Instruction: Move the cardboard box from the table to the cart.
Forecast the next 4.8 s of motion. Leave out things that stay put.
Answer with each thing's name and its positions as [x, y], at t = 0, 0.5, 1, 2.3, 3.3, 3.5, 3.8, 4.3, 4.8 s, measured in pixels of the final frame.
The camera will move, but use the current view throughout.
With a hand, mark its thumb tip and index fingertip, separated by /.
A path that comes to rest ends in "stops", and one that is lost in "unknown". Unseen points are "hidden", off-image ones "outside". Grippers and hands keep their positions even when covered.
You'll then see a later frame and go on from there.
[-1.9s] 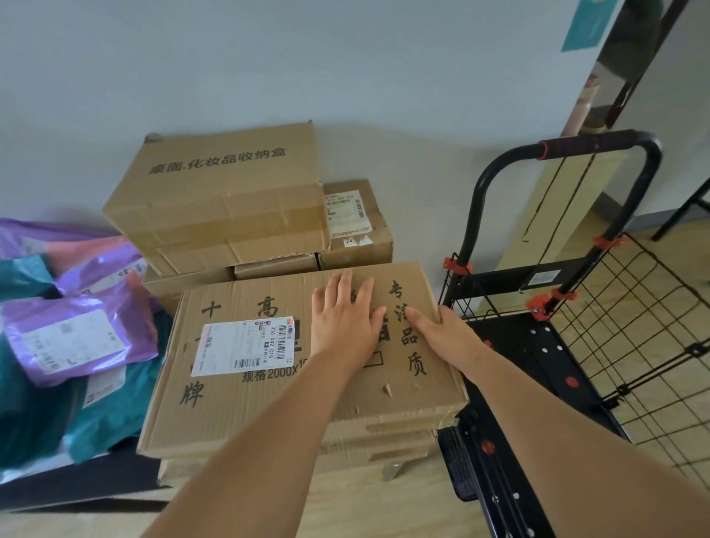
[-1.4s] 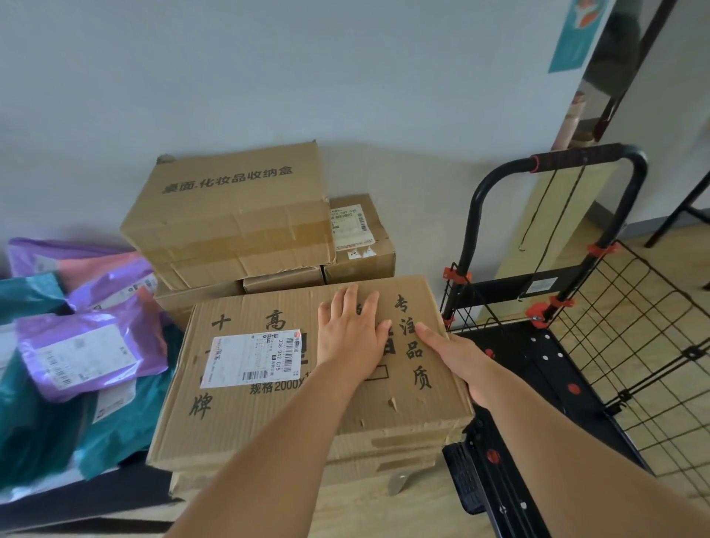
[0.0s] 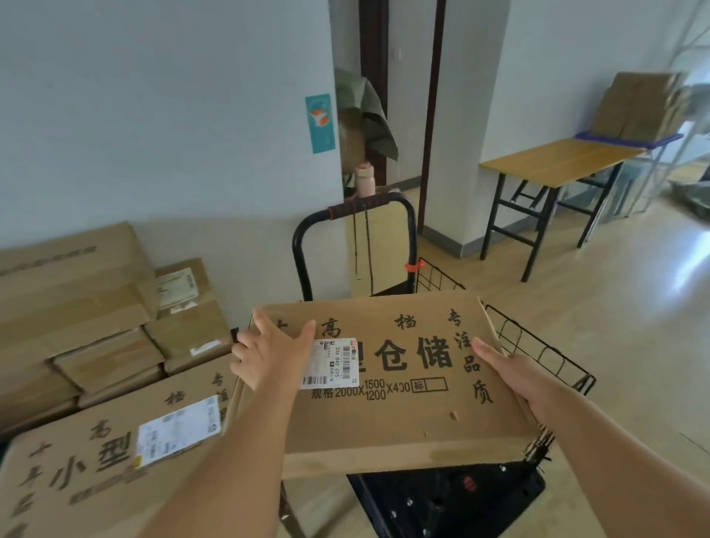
flat printed cardboard box, label on left: [383, 379] [462, 359] [467, 338] [447, 444] [445, 479] [447, 482] [448, 484] [448, 478] [430, 470]
left hand: [312, 321]/[253, 312] [402, 337]/[353, 323] [411, 322]/[372, 305] [407, 420]/[372, 404] [406, 453]/[369, 441] [407, 456]/[370, 442] [407, 456]/[370, 443] [409, 446]/[380, 439] [414, 404]/[402, 400]
right hand: [467, 345]/[474, 373] [538, 317]/[555, 318] [530, 310]/[547, 302] [479, 398]/[486, 395] [469, 424]/[480, 421] [471, 428]/[484, 424] [472, 427]/[484, 422] [463, 413]/[469, 408] [441, 381]/[446, 382]

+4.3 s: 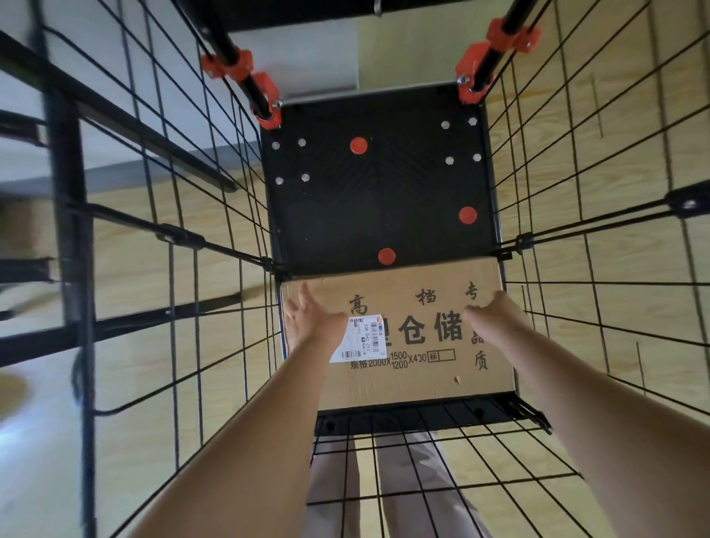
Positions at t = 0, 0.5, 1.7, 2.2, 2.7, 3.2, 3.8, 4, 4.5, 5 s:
flat printed cardboard box, label on left: [399, 335] [384, 311] stops
left hand: [337, 319]/[302, 282] [347, 308]/[339, 272] unknown
right hand: [465, 312]/[486, 299] [447, 284]/[458, 290] unknown

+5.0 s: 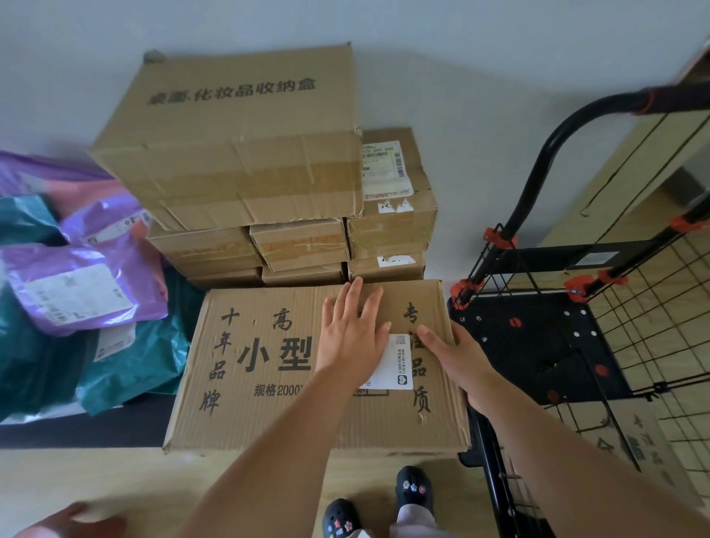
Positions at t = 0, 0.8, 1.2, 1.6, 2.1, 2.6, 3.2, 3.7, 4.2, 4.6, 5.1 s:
flat printed cardboard box, label on right: [319, 366] [367, 384] [435, 407] [644, 455] outside outside outside [656, 340] [589, 339] [561, 345] [556, 359]
left hand: [386, 318]/[374, 284] [336, 313]/[308, 284] [367, 312]/[307, 279] [520, 337]/[441, 303] outside/[699, 319] outside [659, 329]/[610, 278] [603, 331]/[560, 289] [547, 340]/[510, 307] [524, 344]/[490, 316] [521, 364]/[485, 336]
right hand: [416, 327]/[432, 322] [483, 364]/[505, 363] [579, 390]/[586, 405] outside outside outside outside outside [652, 351]/[667, 341] [624, 358]/[625, 346] [612, 371]/[615, 354]

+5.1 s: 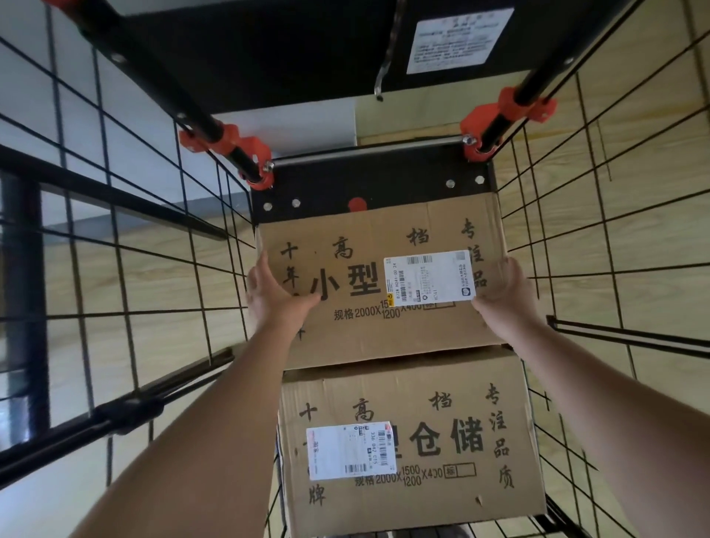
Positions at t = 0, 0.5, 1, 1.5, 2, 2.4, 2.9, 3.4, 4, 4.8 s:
left hand: [319, 293]/[261, 246] [331, 309]/[261, 276] [330, 323]/[262, 281] [332, 326]/[279, 287] [342, 351]/[319, 303] [329, 419]/[324, 361] outside unknown
right hand: [475, 297]/[493, 263] [472, 316]/[511, 268] [462, 331]/[505, 272] [452, 329]/[487, 286] [442, 341]/[455, 304] [460, 393]/[454, 365] unknown

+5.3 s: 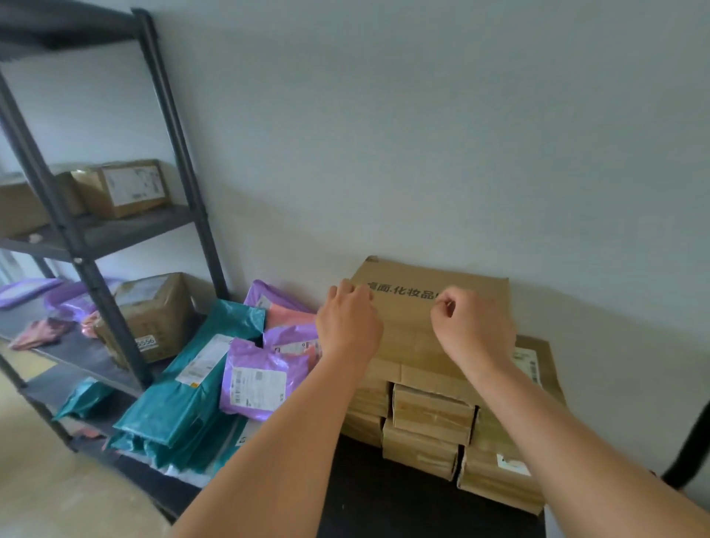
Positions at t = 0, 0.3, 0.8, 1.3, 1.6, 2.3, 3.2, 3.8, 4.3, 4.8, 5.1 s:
taped cardboard box with one line of text: [427, 322] [427, 322] [424, 322] [425, 319] [432, 312] [519, 343] outside outside outside outside outside
left hand: [363, 301]/[367, 293] [376, 280]/[369, 263] [386, 281]/[365, 264] [382, 278]/[359, 274] [390, 271]/[366, 264] [467, 293]/[437, 266] outside outside outside outside outside
right hand: [443, 299]/[434, 309] [453, 293]/[460, 277] [461, 302]/[485, 289] [458, 299]/[496, 287] [469, 295]/[512, 284] [571, 344]/[659, 333] unknown

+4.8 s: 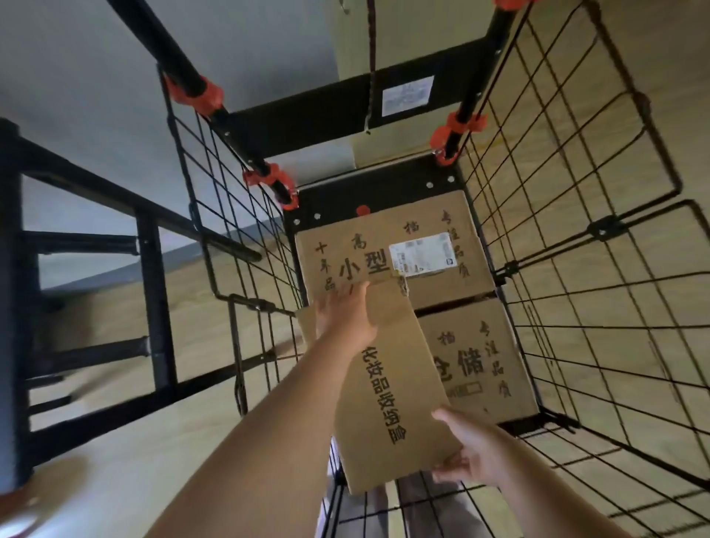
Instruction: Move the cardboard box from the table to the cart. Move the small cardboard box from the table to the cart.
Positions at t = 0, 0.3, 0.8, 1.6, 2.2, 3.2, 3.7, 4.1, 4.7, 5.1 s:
taped cardboard box with one line of text: [379, 383] [375, 388] [374, 396] [374, 397] [369, 381] [369, 381] [369, 381] hidden hidden hidden
left hand: [376, 326]/[365, 277] [381, 332]/[369, 280] [371, 338]/[334, 300] [356, 355]/[341, 297] [358, 366]/[342, 324] outside outside outside outside outside
right hand: [428, 422]/[451, 435] [425, 426]/[438, 443] [419, 384]/[424, 396] [419, 371]/[425, 382] [414, 350]/[427, 368] [41, 397]/[73, 387] outside outside outside outside

